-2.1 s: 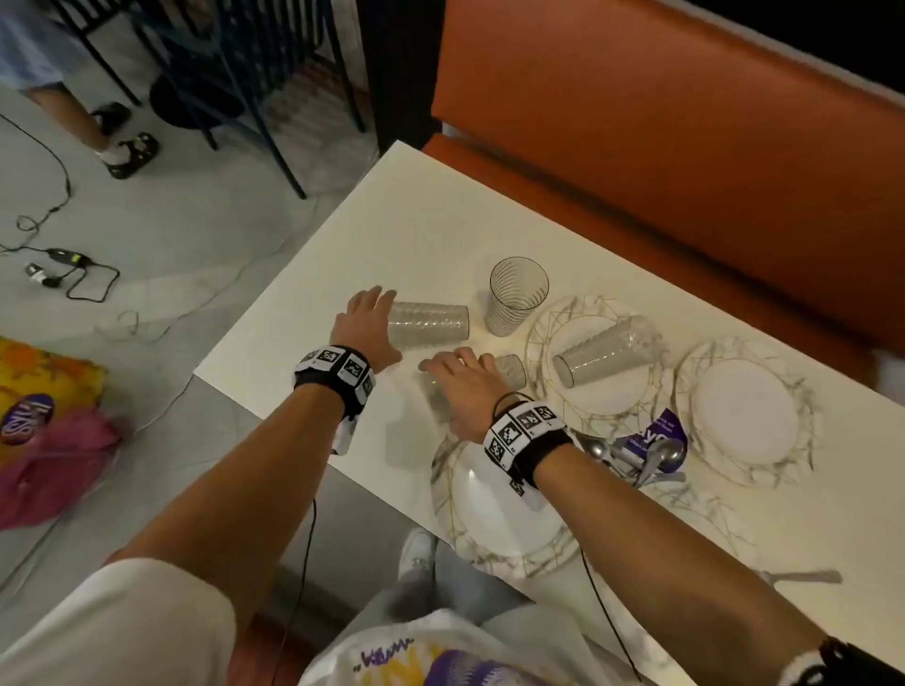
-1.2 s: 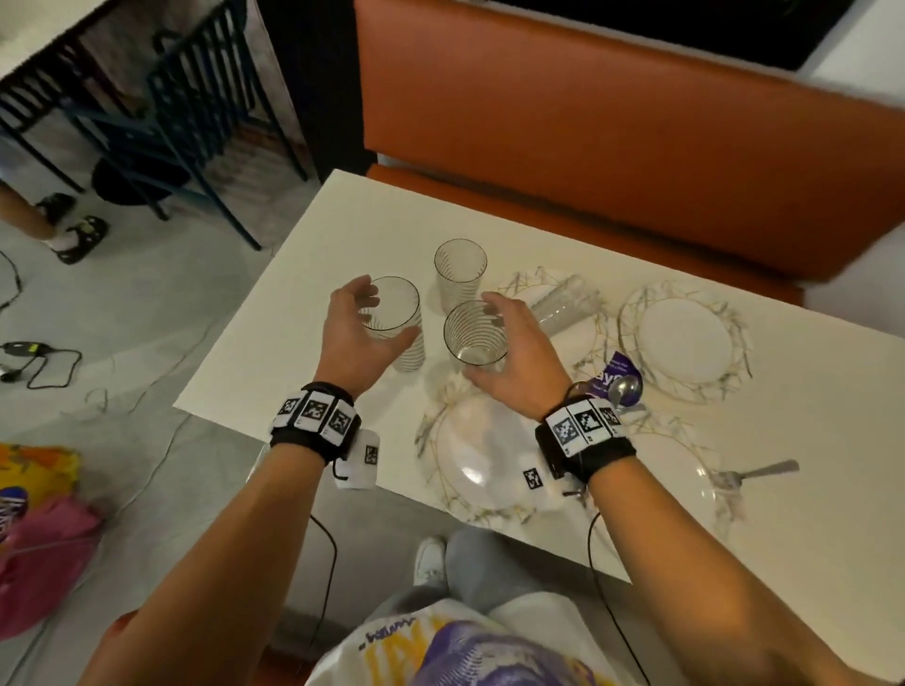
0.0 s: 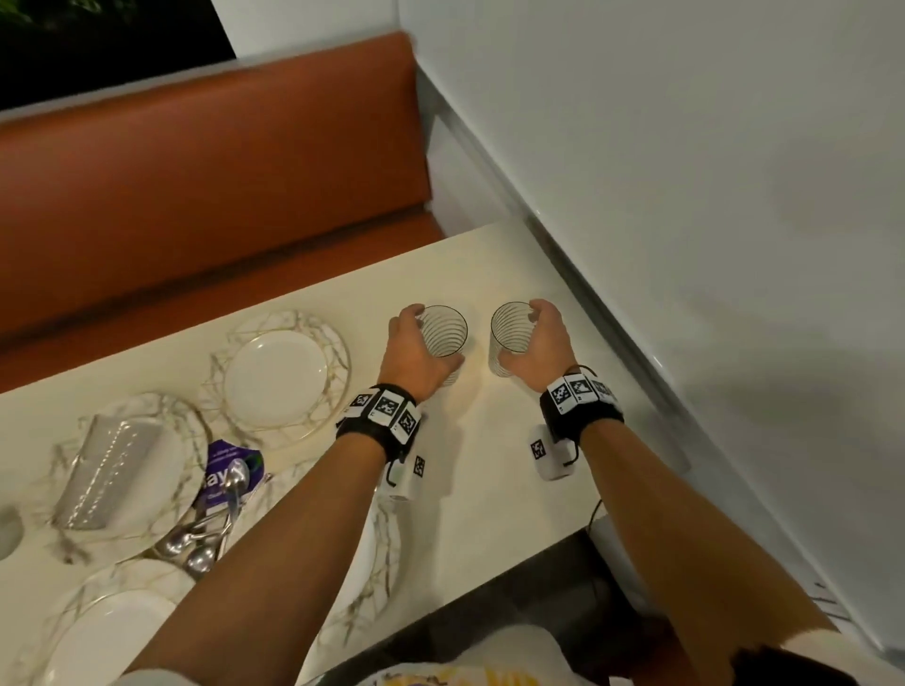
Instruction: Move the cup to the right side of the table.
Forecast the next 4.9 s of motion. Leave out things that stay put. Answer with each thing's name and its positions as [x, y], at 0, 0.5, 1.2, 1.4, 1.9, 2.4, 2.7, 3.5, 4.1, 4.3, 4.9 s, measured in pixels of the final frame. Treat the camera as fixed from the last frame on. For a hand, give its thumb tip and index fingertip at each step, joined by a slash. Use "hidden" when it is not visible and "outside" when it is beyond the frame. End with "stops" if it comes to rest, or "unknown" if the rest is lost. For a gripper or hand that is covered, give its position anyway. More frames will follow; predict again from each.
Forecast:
ribbed clear glass: [443, 335] [465, 282] [479, 264] stops
ribbed clear glass: [512, 334] [514, 270] [518, 254] stops
ribbed clear glass: [7, 530] [7, 530] [7, 530] [7, 530] [7, 530] [7, 530] [7, 530] outside [129, 416] [274, 377] [486, 328]
ribbed clear glass: [106, 471] [106, 471] [106, 471] [106, 471] [106, 471] [106, 471] [101, 477] [78, 459] [193, 419] [335, 386] [541, 327]
left hand: [463, 358]/[422, 309] [484, 299]/[445, 256] [504, 286]/[452, 236] [483, 297]/[434, 250] [248, 426]/[254, 413] outside outside outside [115, 446]/[46, 400] [272, 408]/[222, 357] [507, 354]/[463, 303]
right hand: [498, 355]/[532, 307] [503, 280]/[535, 238] [506, 278]/[549, 220] [525, 280]/[549, 219] [345, 381]/[336, 363] [85, 498]/[95, 456] [40, 467]/[104, 405] [30, 458]/[90, 393] [160, 448]/[184, 370] [311, 415]/[337, 345] [529, 345]/[556, 295]

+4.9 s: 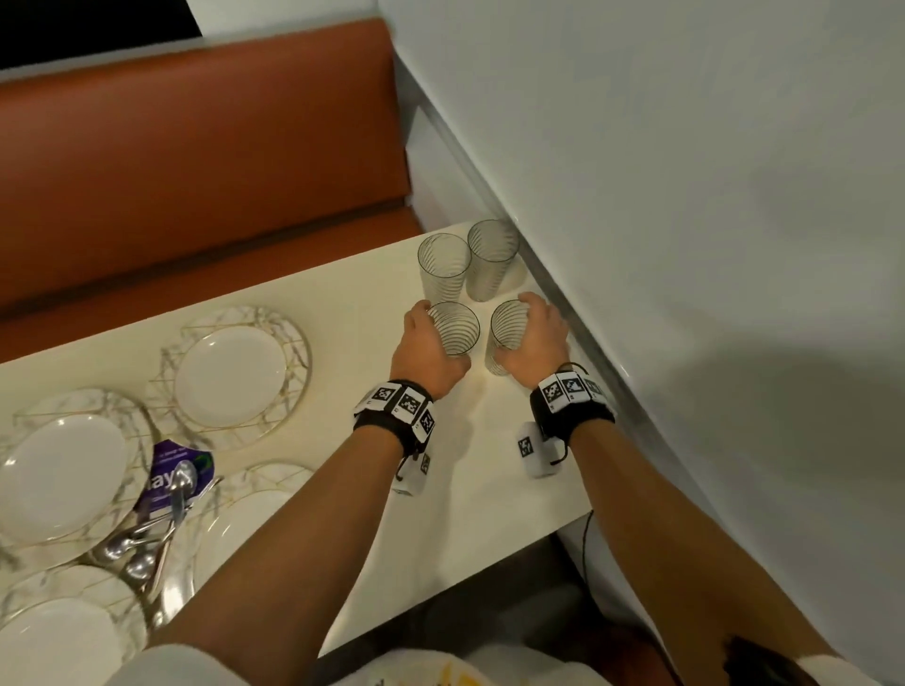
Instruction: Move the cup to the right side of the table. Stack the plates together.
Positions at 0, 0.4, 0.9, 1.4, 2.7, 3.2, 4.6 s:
ribbed clear glass: [452, 331] [461, 314] [468, 310] [476, 315] stops
ribbed clear glass: [508, 332] [510, 308] [512, 299] [517, 290] [538, 297] stops
white gold-patterned plate: [240, 540] [240, 540] [240, 540] [240, 540] [240, 540] [240, 540] [154, 461]
silver fork: hidden hidden hidden hidden [327, 463] [316, 439] hidden
left hand: [469, 359]/[426, 305] [483, 337]/[437, 298] [495, 334]/[440, 295] [381, 377]/[373, 359] [118, 566]/[126, 555] [128, 560]/[134, 546] [50, 489]/[72, 479]
right hand: [494, 351]/[523, 299] [497, 323]/[534, 280] [498, 322]/[534, 270] [498, 334]/[504, 286] [318, 479]/[326, 465] [312, 438]/[322, 428] [235, 409]/[233, 409]

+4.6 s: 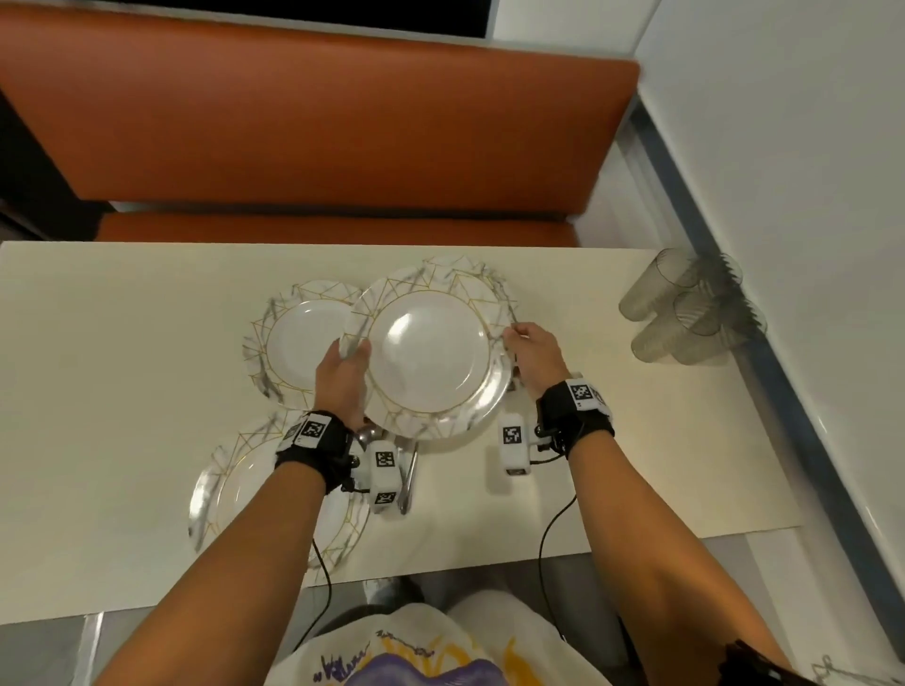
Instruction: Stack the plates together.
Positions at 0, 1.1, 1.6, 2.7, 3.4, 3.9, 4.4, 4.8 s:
white gold-patterned plate: [428, 351] [363, 314] [413, 327] [317, 317] [159, 317] [222, 322] hidden hidden
white gold-patterned plate: [478, 280] [494, 283] [484, 299] [316, 313] [168, 315] [230, 319] hidden hidden
white gold-patterned plate: [308, 344] [308, 344] [308, 344] hidden [325, 334] [337, 297] [275, 336] [257, 345]
left hand: [368, 343]/[365, 343] [314, 305]/[307, 302] [365, 313]/[370, 318] [258, 324]/[218, 322] [89, 310]/[59, 290] [165, 307]/[149, 279] [157, 324]/[169, 318] [133, 340]/[140, 335]
right hand: [507, 331]/[500, 331] [540, 257]/[533, 256] [539, 264]/[526, 262] [394, 289]/[395, 278] [378, 314]/[377, 323] [397, 251]/[390, 247] [349, 315]/[354, 295] [345, 328]/[348, 302]

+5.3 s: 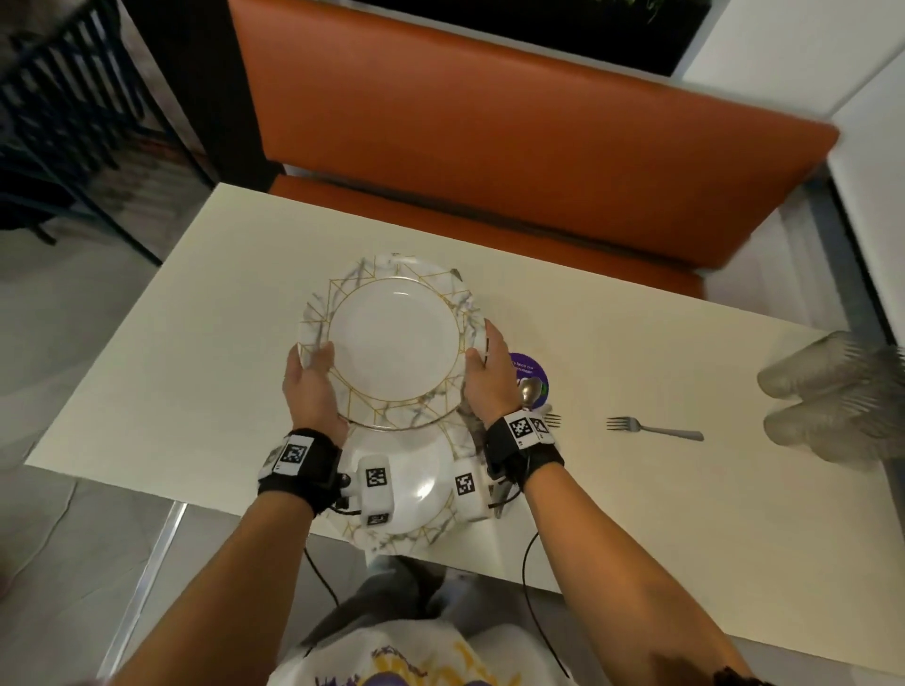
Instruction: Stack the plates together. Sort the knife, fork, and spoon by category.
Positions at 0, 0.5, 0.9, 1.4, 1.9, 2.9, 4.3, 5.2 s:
white gold-patterned plate: [394, 339] [316, 382] [282, 356] [335, 359] hidden hidden hidden hidden
white gold-patterned plate: [407, 474] [407, 474] [410, 444] [432, 384] [445, 390] [719, 515] [809, 530] [809, 530]
left hand: [336, 349]/[310, 342] [243, 389]/[219, 386] [210, 343]/[209, 340] [290, 340]/[286, 319] [393, 344]/[391, 328] [685, 483]/[662, 450] [650, 453]/[658, 455] [502, 432]/[497, 417]
right hand: [472, 347]/[486, 321] [445, 440]/[466, 412] [463, 400]/[463, 403] [506, 354]/[498, 351] [527, 398]/[536, 375] [773, 549]/[805, 537] [747, 496]/[738, 474] [515, 404]/[531, 408]

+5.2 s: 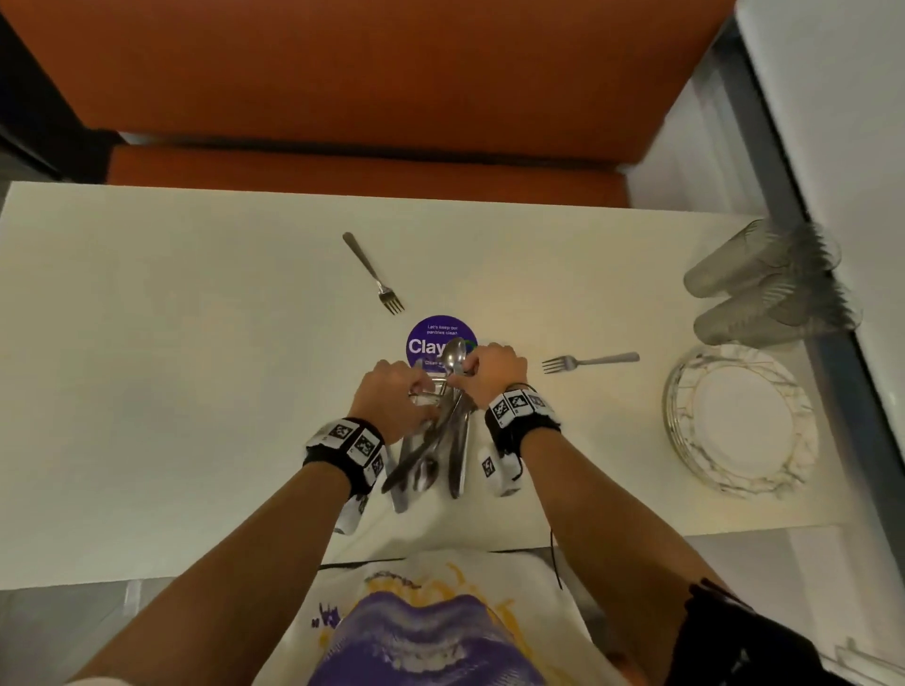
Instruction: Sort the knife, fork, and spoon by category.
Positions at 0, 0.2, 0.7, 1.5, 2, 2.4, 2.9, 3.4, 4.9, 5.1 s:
silver table knife: [458, 446] [465, 431] [489, 343] [384, 329] [357, 331] [308, 390] [286, 395] [270, 399] [279, 385] [324, 368]
silver table knife: [402, 474] [402, 474] [402, 474] [402, 474] [402, 474] [402, 474] [340, 401] [333, 422] [318, 371] [322, 360]
left hand: [435, 410]/[427, 393] [437, 414]/[431, 395] [445, 383]/[438, 378] [360, 309]/[360, 301] [359, 335]/[372, 326] [304, 390]/[322, 384] [285, 396]/[301, 389] [269, 398]/[285, 390] [275, 384]/[291, 374] [324, 361]/[341, 355]
right hand: [443, 375]/[463, 372] [454, 362]/[464, 363] [510, 288]/[513, 290] [429, 353]/[422, 371] [381, 386]/[382, 389] [367, 436]/[378, 416] [347, 396]/[357, 379] [352, 398]/[350, 394] [332, 363]/[332, 365] [334, 348]/[334, 349]

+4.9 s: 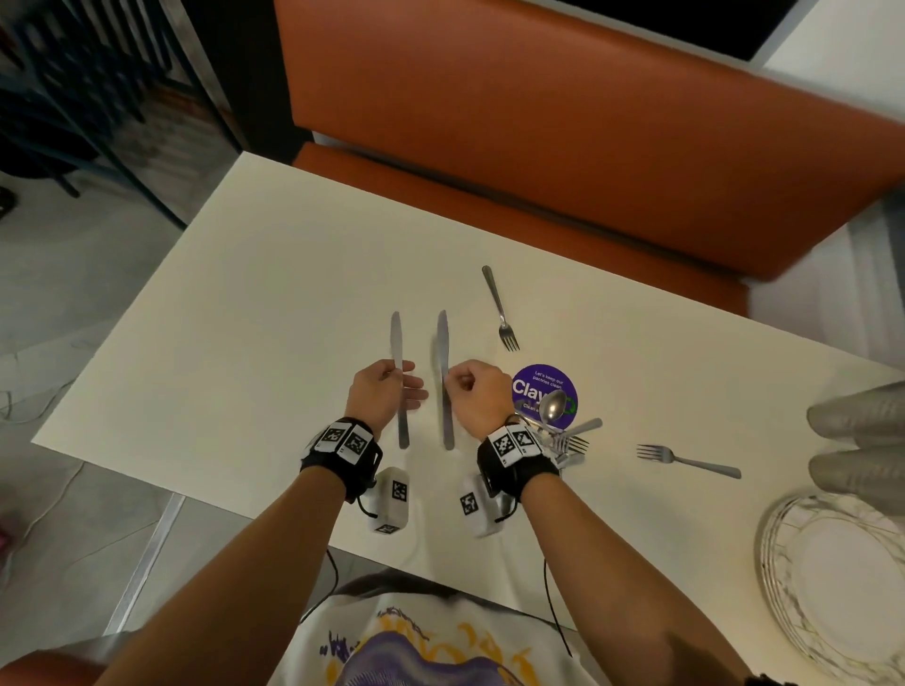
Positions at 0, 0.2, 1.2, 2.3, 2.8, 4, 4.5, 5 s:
silver table knife: [400, 379] [448, 378] [479, 394] [438, 405] [495, 366] [515, 383] [518, 381] [467, 391]
silver table knife: [445, 379] [455, 370] [482, 395] [440, 408] [499, 370] [520, 385] [523, 382] [471, 393]
silver table knife: [573, 430] [573, 430] [573, 430] [509, 448] [525, 376] [515, 383] [517, 380] [468, 392]
left hand: [396, 377]/[410, 373] [447, 372]/[463, 371] [473, 381]/[496, 389] [432, 415]/[448, 424] [489, 374]/[500, 389] [514, 373]/[535, 386] [512, 379]/[531, 397] [459, 411]/[463, 422]
right hand: [451, 376]/[449, 378] [459, 363]/[458, 364] [502, 341]/[503, 325] [489, 445]/[487, 443] [548, 337]/[537, 329] [541, 336]/[552, 329] [558, 323]/[554, 318] [511, 437]/[514, 406]

